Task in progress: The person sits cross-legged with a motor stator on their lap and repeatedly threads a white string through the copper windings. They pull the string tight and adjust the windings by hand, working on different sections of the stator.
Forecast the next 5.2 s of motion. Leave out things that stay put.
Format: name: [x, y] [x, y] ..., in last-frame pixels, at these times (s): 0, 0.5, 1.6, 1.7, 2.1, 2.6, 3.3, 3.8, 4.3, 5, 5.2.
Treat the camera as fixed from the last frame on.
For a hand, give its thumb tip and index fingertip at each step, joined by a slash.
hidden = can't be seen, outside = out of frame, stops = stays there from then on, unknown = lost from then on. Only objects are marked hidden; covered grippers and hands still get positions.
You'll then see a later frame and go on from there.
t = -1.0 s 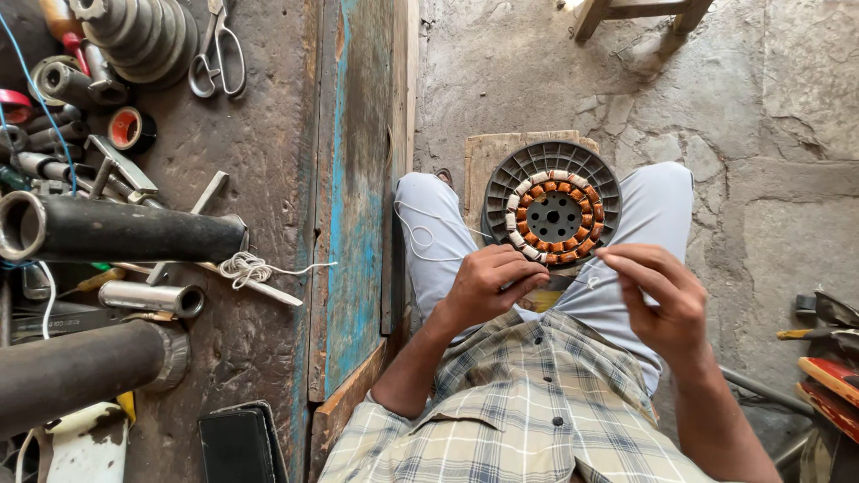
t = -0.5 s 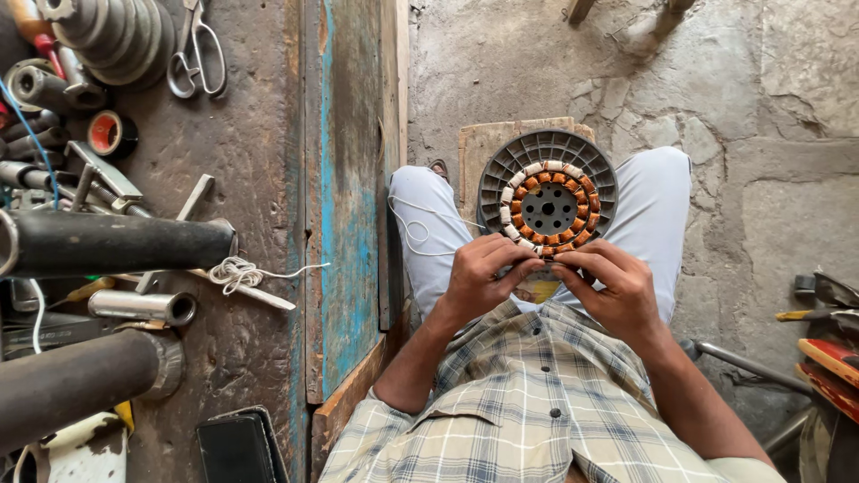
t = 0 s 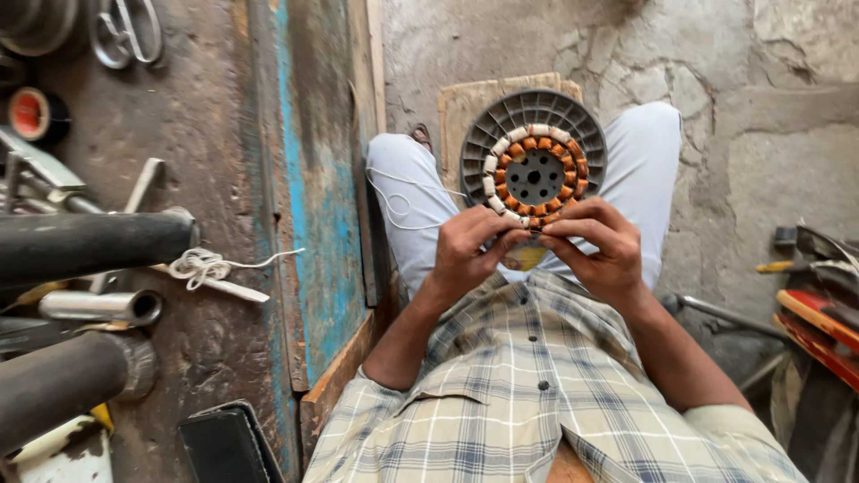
long white string: [454, 193] [448, 185] [435, 194] [434, 194] [439, 196] [511, 249] [511, 228] [530, 226] [559, 228] [571, 227] [532, 226]
left hand: [526, 233]/[517, 224] [519, 224]/[517, 211] [517, 236]/[516, 220] [516, 235]/[515, 220] [519, 245]/[522, 236] [525, 264]/[521, 247] [499, 253]/[516, 246] [516, 251]/[529, 247] [509, 245]/[518, 244] [516, 249]/[531, 248] [510, 240]/[531, 242]
right hand: [544, 236]/[551, 225] [557, 220]/[570, 217] [541, 201]/[541, 192] [540, 203]/[540, 195] [530, 216]/[531, 203] [497, 333]/[477, 327] [590, 276]/[595, 269] [646, 192]/[681, 157] [751, 175]/[789, 150] [678, 183]/[692, 178] [536, 260]/[533, 247]

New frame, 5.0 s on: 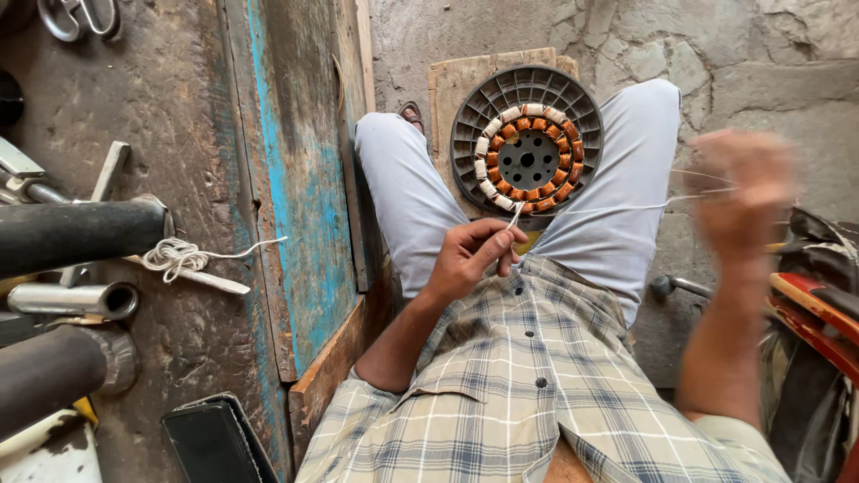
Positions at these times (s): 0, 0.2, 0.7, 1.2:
long white string: [564, 213] [523, 214] [581, 206] [576, 205]
left hand: [506, 237]/[522, 237] [500, 229]/[521, 231] [522, 218]/[529, 202] [518, 213]/[526, 206]
right hand: [674, 167]/[689, 161] [527, 248]/[524, 234] [543, 234]/[548, 228] [535, 231]/[545, 227]

